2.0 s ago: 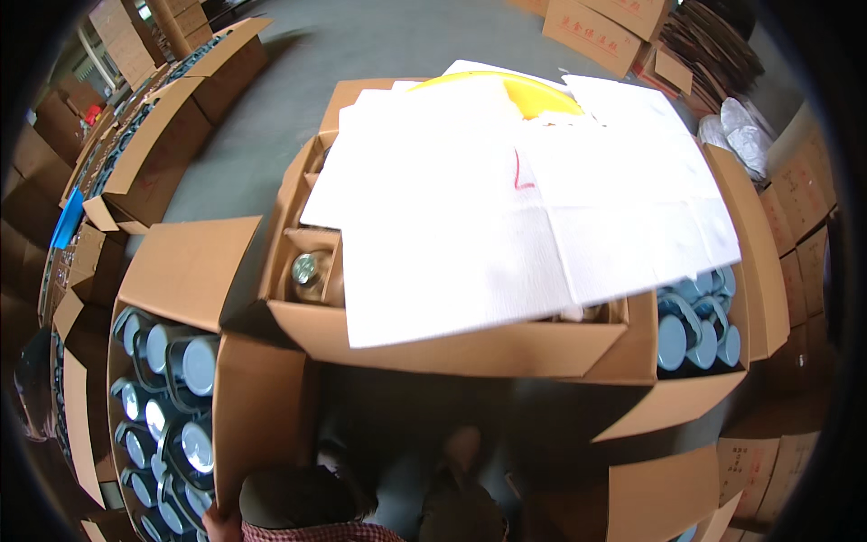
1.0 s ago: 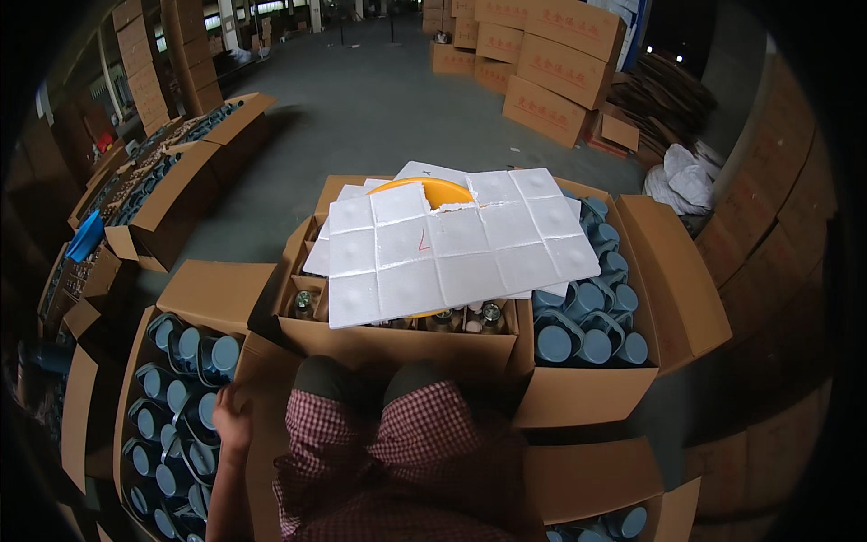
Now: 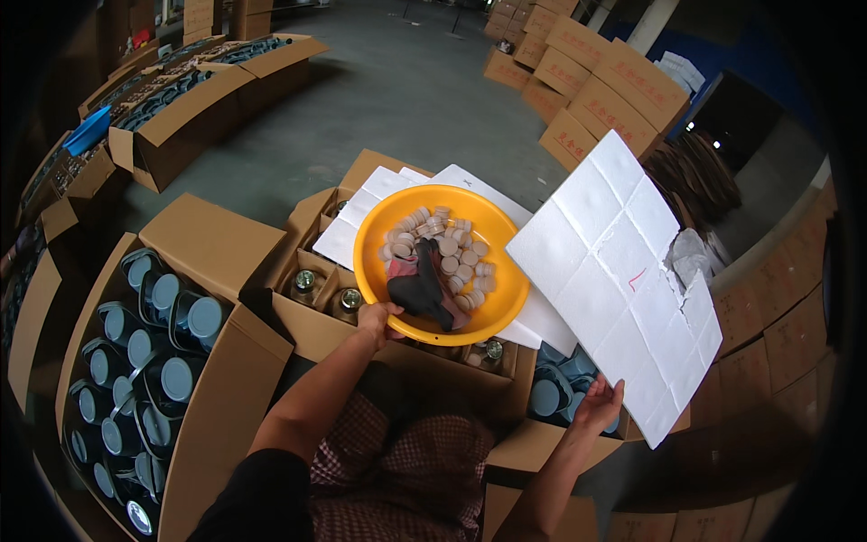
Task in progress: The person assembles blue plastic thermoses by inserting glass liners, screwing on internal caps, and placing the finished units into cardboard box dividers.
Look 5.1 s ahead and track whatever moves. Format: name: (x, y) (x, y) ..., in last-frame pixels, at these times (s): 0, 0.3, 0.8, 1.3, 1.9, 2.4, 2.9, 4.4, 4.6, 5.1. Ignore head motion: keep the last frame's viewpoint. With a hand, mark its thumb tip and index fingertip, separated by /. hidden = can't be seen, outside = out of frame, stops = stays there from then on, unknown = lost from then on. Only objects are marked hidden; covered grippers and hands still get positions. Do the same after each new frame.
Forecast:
yellow plastic basin of caps: (442, 264) (368, 269) (154, 304) (144, 298) stops
torn white foam sheet marked 7: (620, 282) (600, 293) (484, 255) (479, 260) (455, 259) (463, 275) (471, 326) (443, 330) (450, 335) (477, 345)
bunch of white foam sheets: (474, 196) (474, 196) (474, 196) (361, 221) (298, 224) (487, 170) (506, 196) (502, 150) (477, 146) (427, 141)
left hand: (398, 304)/(395, 306) (306, 319)/(306, 315) (147, 380)/(149, 377) (192, 378)/(198, 369) (392, 345)/(389, 334) (402, 345)/(391, 327) (399, 377)/(396, 358) (348, 373)/(358, 326) (354, 410)/(358, 368) (395, 406)/(400, 371)
right hand: (624, 381)/(615, 374) (603, 374)/(597, 369) (506, 304)/(496, 312) (517, 324)/(498, 330) (494, 349)/(498, 345) (488, 393)/(496, 378) (477, 450)/(479, 436) (565, 399)/(537, 370) (548, 400)/(525, 386) (523, 441)/(528, 421)

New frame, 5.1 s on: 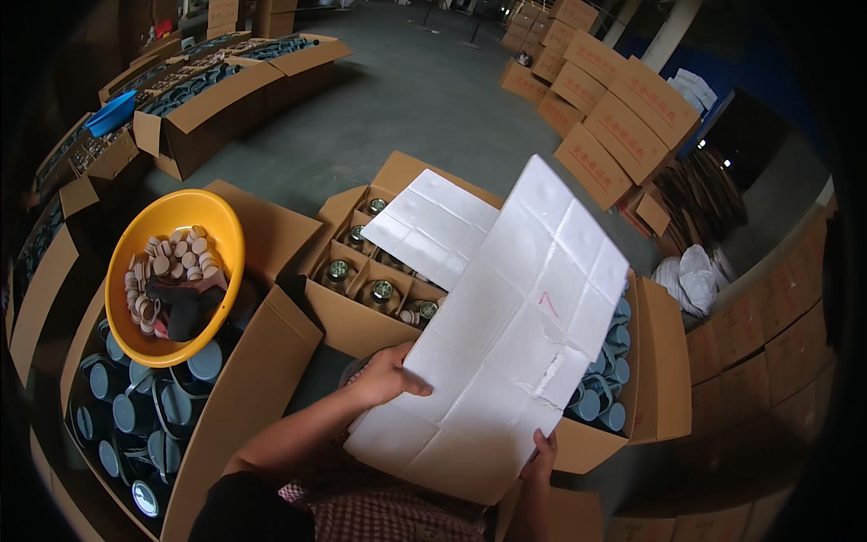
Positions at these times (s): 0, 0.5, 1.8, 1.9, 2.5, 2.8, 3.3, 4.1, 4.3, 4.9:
torn white foam sheet marked 7: (499, 336) (382, 227) hidden hidden hidden hidden hidden hidden hidden hidden
bunch of white foam sheets: (468, 145) (430, 141) (331, 247) hidden hidden hidden hidden hidden hidden hidden
ribbed white foam sheet marked 8: (436, 228) (543, 261) (410, 292) (392, 307) (383, 284) (224, 172) (123, 428) (118, 421) stops
left hand: (426, 387)/(430, 356) (321, 299)/(319, 280) (337, 315)/(351, 319) (330, 308)/(350, 311) (357, 328)/(356, 288) (175, 366)/(163, 308) (143, 517)/(132, 493) (321, 391)/(318, 365) (369, 396)/(366, 377) (365, 394)/(356, 384)
right hand: (538, 430)/(542, 412) (536, 337)/(545, 333) (502, 387)/(494, 386) (491, 395)/(480, 397) (506, 393)/(504, 379) (460, 365)/(463, 343) (329, 380)/(321, 376) (314, 416)/(307, 412) (319, 418)/(311, 412) (322, 419)/(314, 411)

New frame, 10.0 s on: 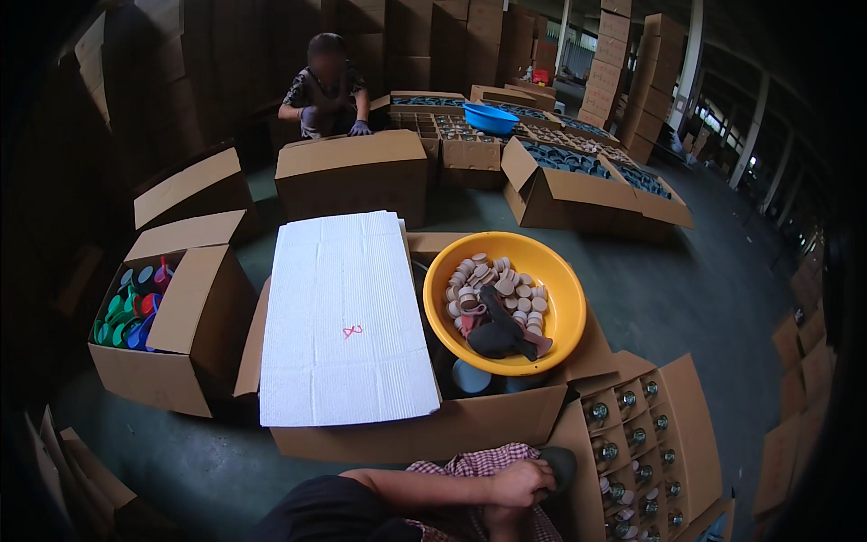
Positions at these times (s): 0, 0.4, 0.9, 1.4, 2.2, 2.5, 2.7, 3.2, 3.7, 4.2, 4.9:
left hand: (541, 499)/(549, 489) (542, 498)/(549, 488) (541, 498)/(549, 489) (540, 498)/(548, 488) (525, 520)/(537, 513) (522, 515)/(531, 508) (524, 514)/(529, 507) (516, 513)/(529, 508) (522, 520)/(532, 522) (548, 512)/(560, 513) (595, 497)/(594, 495)
right hand: (496, 486)/(506, 472) (496, 486)/(505, 473) (499, 486)/(506, 475) (500, 488)/(506, 477) outside outside outside outside outside (569, 509)/(566, 501) outside

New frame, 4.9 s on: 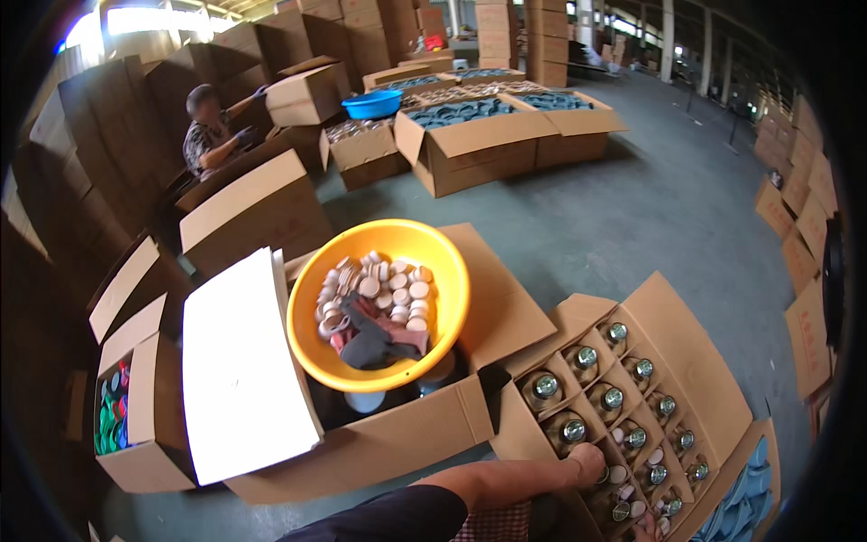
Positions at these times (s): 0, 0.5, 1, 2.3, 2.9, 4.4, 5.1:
small white round cap: hidden hidden (579, 434) (545, 378) stops
small white round cap: (625, 489) (625, 489) (625, 489) (625, 489) (625, 489) (611, 385) (615, 392)
left hand: (587, 476)/(587, 472) (596, 473)/(600, 462) (582, 443)/(586, 437) (536, 385)/(549, 374) stops
right hand: (629, 537)/(632, 524) outside/(626, 533) outside/(637, 534) (554, 423)/(564, 420) (552, 427)/(559, 413) (601, 377)/(606, 377) (660, 511)/(661, 516)

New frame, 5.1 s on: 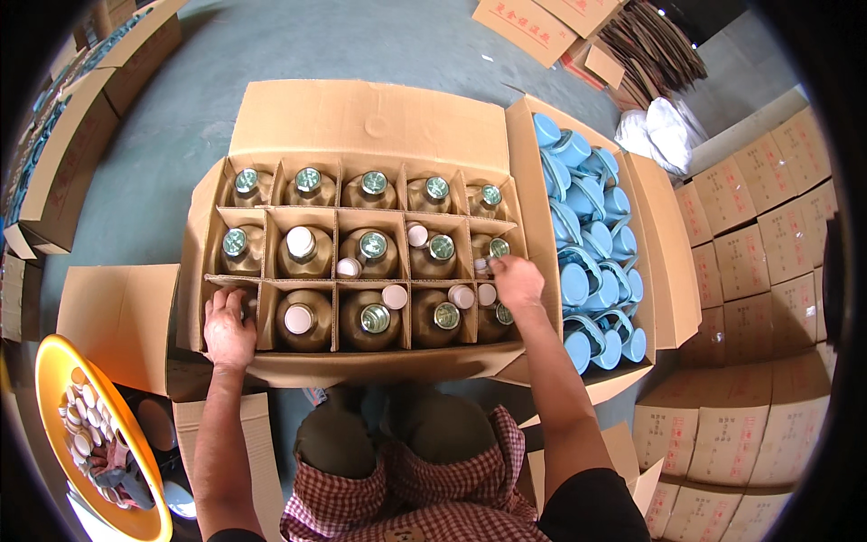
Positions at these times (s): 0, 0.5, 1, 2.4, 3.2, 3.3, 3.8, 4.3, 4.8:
small white round cap: (482, 266) (500, 226) (491, 195) hidden (494, 193) stops
handful of white round caps: hidden hidden hidden (91, 418) (310, 323) (328, 315) (345, 251) (360, 235) (360, 184)
small white round cap: hidden hidden hidden hidden hidden hidden (463, 181) (432, 185) (430, 183)
left hand: (243, 320)/(242, 294) (242, 320)/(241, 300) (254, 320)/(248, 298) (105, 404)/(92, 390) (273, 281)/(326, 293) (293, 274)/(342, 288) (308, 213)/(359, 229) (329, 200)/(373, 216) (371, 183)/(373, 169)
right hand: (493, 265)/(500, 266) (502, 227)/(506, 217) (482, 184)/(483, 183) (492, 191)/(490, 173) (336, 325)/(304, 271) (350, 314)/(332, 267) (439, 179)/(454, 172) (423, 203)/(422, 185) (424, 196)/(416, 181)

